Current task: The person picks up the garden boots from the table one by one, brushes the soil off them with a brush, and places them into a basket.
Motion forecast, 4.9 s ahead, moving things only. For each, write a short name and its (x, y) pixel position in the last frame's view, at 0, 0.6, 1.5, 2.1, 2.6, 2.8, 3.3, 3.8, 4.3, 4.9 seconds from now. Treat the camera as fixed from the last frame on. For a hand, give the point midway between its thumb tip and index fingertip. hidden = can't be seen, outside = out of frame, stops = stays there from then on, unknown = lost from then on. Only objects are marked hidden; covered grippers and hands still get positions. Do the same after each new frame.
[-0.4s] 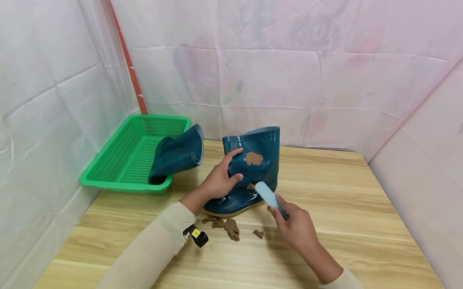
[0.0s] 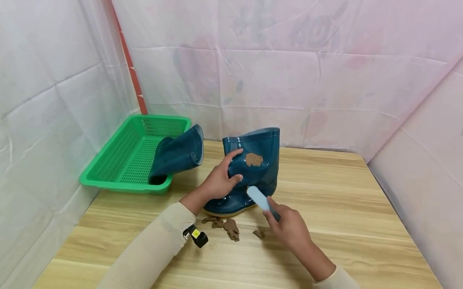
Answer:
light blue brush: (263, 203) (265, 202) (263, 214) (261, 221) (266, 206) (269, 196) (263, 179) (260, 195) (261, 181) (262, 194)
right hand: (273, 206) (273, 205) (272, 217) (270, 223) (276, 210) (278, 200) (273, 184) (271, 198) (271, 184) (272, 197)

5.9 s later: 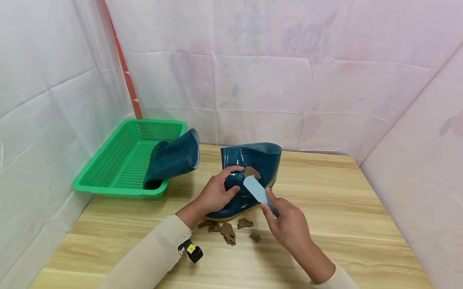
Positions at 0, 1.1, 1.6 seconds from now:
light blue brush: (260, 194) (268, 181) (264, 179)
right hand: (270, 200) (276, 186) (274, 184)

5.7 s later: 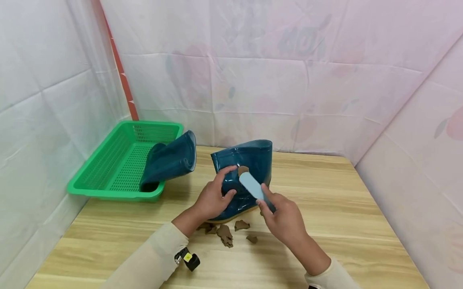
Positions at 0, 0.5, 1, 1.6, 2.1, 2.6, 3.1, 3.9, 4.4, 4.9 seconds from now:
light blue brush: (255, 190) (258, 189) (265, 182) (253, 191) (257, 187) (263, 181) (254, 190) (267, 194) (261, 186) (277, 193)
right hand: (267, 193) (268, 192) (271, 189) (264, 193) (266, 191) (269, 189) (265, 192) (276, 198) (271, 190) (286, 198)

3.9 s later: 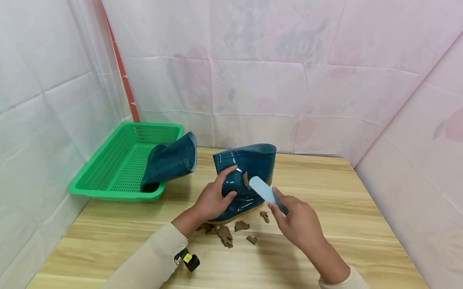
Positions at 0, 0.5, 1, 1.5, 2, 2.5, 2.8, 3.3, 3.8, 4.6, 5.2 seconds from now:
teal rubber garden boot: (242, 183) (244, 184) (244, 182) (246, 181) (249, 179) (252, 184) (250, 218) (244, 226) (243, 229) (240, 227) (232, 219)
light blue brush: (267, 194) (260, 186) (276, 194) (277, 194) (278, 197) (275, 208) (294, 221) (295, 217) (294, 219) (291, 222) (292, 224)
left hand: (241, 181) (242, 182) (242, 179) (241, 179) (243, 171) (234, 177) (241, 187) (236, 201) (223, 218) (222, 230) (210, 209)
right hand: (276, 198) (271, 190) (286, 199) (286, 199) (287, 202) (286, 211) (302, 226) (304, 223) (303, 226) (300, 228) (301, 229)

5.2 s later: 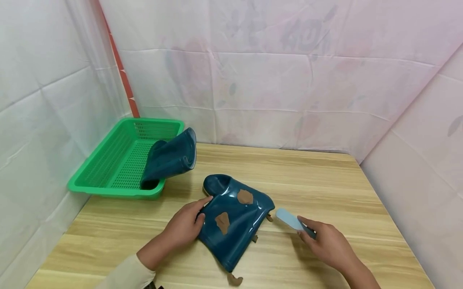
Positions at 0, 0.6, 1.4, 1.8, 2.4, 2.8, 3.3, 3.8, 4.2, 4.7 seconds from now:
teal rubber garden boot: (233, 217) (228, 209) (226, 205) (225, 202) (222, 203) (223, 201) (223, 187) (234, 185) (240, 172) (238, 174)
left hand: (211, 207) (204, 196) (236, 239) (230, 232) (227, 219) (227, 216) (229, 199) (244, 200) (245, 181) (232, 175)

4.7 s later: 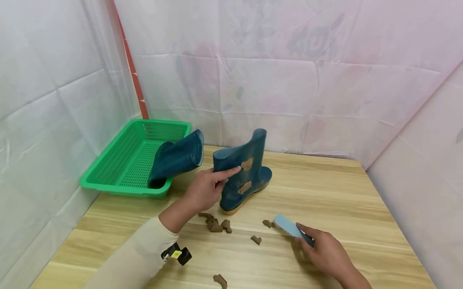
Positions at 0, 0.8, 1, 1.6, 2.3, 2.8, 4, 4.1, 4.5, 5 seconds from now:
light blue brush: (292, 229) (293, 224) (282, 212) (254, 212) (254, 208) (254, 210) (256, 210) (249, 210) (261, 205) (253, 204)
left hand: (238, 176) (232, 166) (232, 167) (230, 167) (231, 168) (230, 170) stops
right hand: (302, 235) (301, 228) (291, 216) (265, 212) (264, 210) (263, 213) (263, 214) (259, 214) (269, 209) (262, 207)

